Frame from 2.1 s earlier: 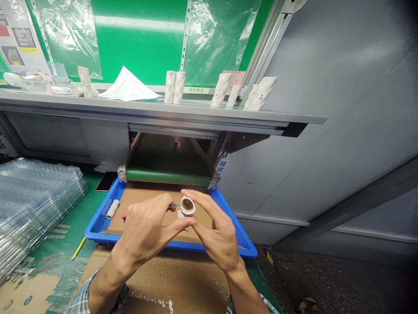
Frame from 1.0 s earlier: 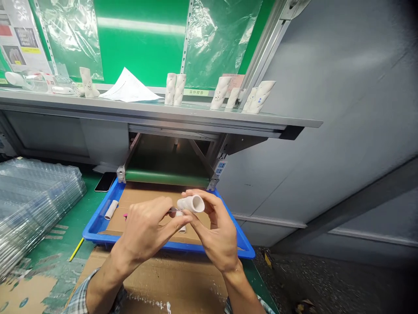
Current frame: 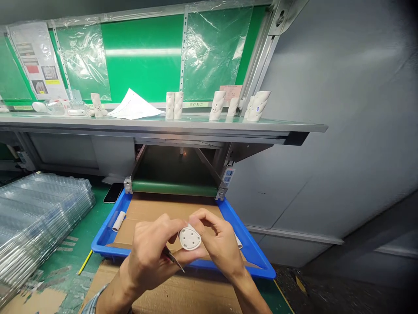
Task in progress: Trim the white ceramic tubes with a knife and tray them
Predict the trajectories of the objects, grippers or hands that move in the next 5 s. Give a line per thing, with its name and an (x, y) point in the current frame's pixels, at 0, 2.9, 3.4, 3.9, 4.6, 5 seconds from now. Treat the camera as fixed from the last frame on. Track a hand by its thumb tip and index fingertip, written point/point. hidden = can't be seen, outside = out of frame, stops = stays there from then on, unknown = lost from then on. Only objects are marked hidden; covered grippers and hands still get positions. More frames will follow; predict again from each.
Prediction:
white ceramic tube: hidden (179, 152) (177, 168) (172, 206) (190, 209) (184, 208)
pink craft knife: (170, 256) hidden hidden hidden (160, 217) (157, 217)
right hand: (190, 215)/(190, 230) (181, 165)/(182, 161) unknown

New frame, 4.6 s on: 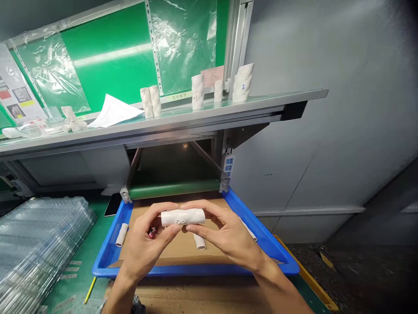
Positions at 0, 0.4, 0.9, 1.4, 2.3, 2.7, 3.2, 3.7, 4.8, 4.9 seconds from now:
white ceramic tube: (183, 217) (176, 218) (178, 220) (181, 225) (181, 224) (181, 225) (179, 227) (181, 228) (180, 225) (180, 224)
pink craft knife: (152, 231) (149, 233) (150, 235) (150, 240) (150, 241) (149, 241) (147, 242) (148, 243) (150, 239) (149, 239)
left hand: (178, 223)/(176, 210) (178, 222)/(176, 212) (177, 227)/(177, 212) (180, 235)/(177, 214) (179, 233)/(179, 215) (179, 234)/(179, 215) (179, 235)/(178, 216) (179, 238)/(178, 217) (179, 234)/(178, 215) (178, 233)/(177, 214)
right hand: (184, 228)/(179, 210) (184, 226)/(178, 210) (193, 222)/(179, 211) (199, 227)/(184, 217) (198, 225)/(185, 218) (199, 225)/(185, 218) (196, 228)/(183, 219) (200, 228)/(186, 220) (201, 222)/(184, 218) (200, 223)/(182, 215)

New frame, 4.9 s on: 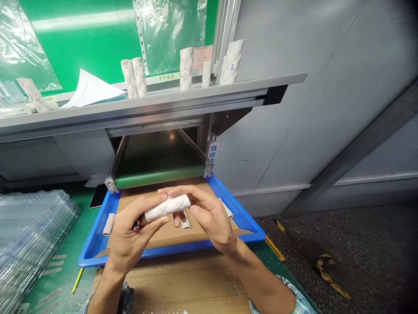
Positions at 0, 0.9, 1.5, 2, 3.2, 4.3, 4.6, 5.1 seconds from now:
pink craft knife: (137, 226) (137, 227) (139, 227) (123, 229) (124, 230) (133, 228) (131, 228) (128, 217)
left hand: (166, 217)/(165, 199) (168, 216)/(165, 199) (166, 215)/(162, 194) (161, 215)/(155, 201) (167, 217)/(157, 203) (155, 211)/(155, 196) (153, 211)/(153, 200) (138, 213)/(145, 217)
right hand: (187, 205)/(170, 199) (184, 205)/(170, 199) (185, 201)/(171, 196) (172, 210)/(166, 196) (175, 213)/(168, 196) (171, 212)/(168, 187) (170, 210)/(167, 193) (162, 215)/(158, 203)

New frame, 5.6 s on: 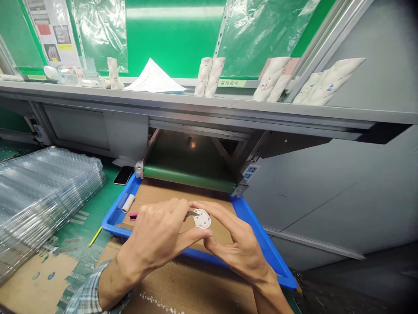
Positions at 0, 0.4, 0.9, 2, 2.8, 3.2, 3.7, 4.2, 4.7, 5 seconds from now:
white ceramic tube: (202, 219) (202, 218) (199, 216) (201, 223) (202, 222) (207, 223) (207, 224) (207, 225) (209, 216) (211, 216)
pink craft knife: (163, 215) (163, 217) (160, 215) (161, 219) (163, 220) (166, 223) (166, 225) (171, 225) (165, 216) (172, 217)
left hand: (211, 228)/(185, 218) (210, 227)/(184, 222) (209, 225)/(182, 221) (208, 233)/(182, 228) (209, 230)/(183, 228) (212, 230)/(186, 234) (212, 231)/(186, 235) (214, 234)/(201, 221) (189, 211)/(199, 189) (199, 219)/(209, 201)
right hand: (202, 224)/(192, 205) (203, 224)/(194, 206) (203, 225)/(192, 204) (205, 232)/(192, 210) (203, 226)/(201, 210) (205, 222)/(211, 216) (207, 222)/(213, 219) (203, 226)/(212, 217) (205, 217)/(209, 204) (208, 215)/(215, 207)

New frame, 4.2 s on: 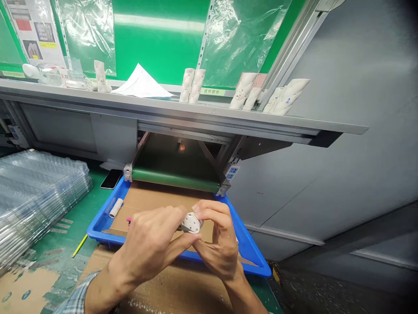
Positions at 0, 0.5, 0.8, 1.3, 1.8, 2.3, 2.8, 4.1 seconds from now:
white ceramic tube: (192, 222) (193, 214) stops
pink craft knife: (159, 225) (152, 217) (159, 218) (158, 219) (160, 218) (158, 228) (153, 224) (151, 218)
left hand: (197, 230)/(186, 220) (175, 211)/(184, 189) (184, 218)/(193, 200) (183, 218)/(193, 204) (182, 216)/(188, 201) (184, 221)/(184, 203) (181, 218)/(183, 201) (177, 212)/(179, 199)
right hand: (189, 225)/(196, 215) (191, 216)/(193, 204) (194, 214)/(198, 206) (192, 216)/(197, 207) (194, 213)/(197, 207) (199, 210)/(194, 213) (193, 212)/(198, 208) (191, 219)/(196, 205)

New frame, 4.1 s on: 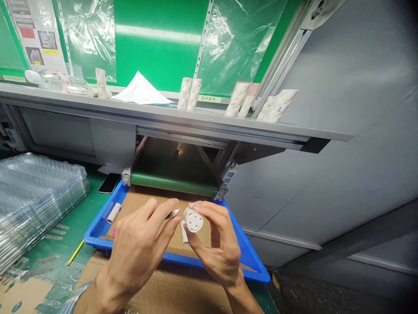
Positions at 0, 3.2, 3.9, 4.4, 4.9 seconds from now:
white ceramic tube: (185, 233) (185, 233) (187, 229) (193, 224) (193, 226)
pink craft knife: (150, 222) (152, 227) (156, 229) stops
left hand: (176, 216)/(177, 203) (160, 218)/(161, 219) (180, 229)/(179, 225) (183, 228)/(183, 215) (183, 233)/(184, 218)
right hand: (189, 224)/(194, 209) (224, 249)/(218, 248) (188, 236)/(186, 220) (201, 233)/(195, 214) (202, 239)/(197, 217)

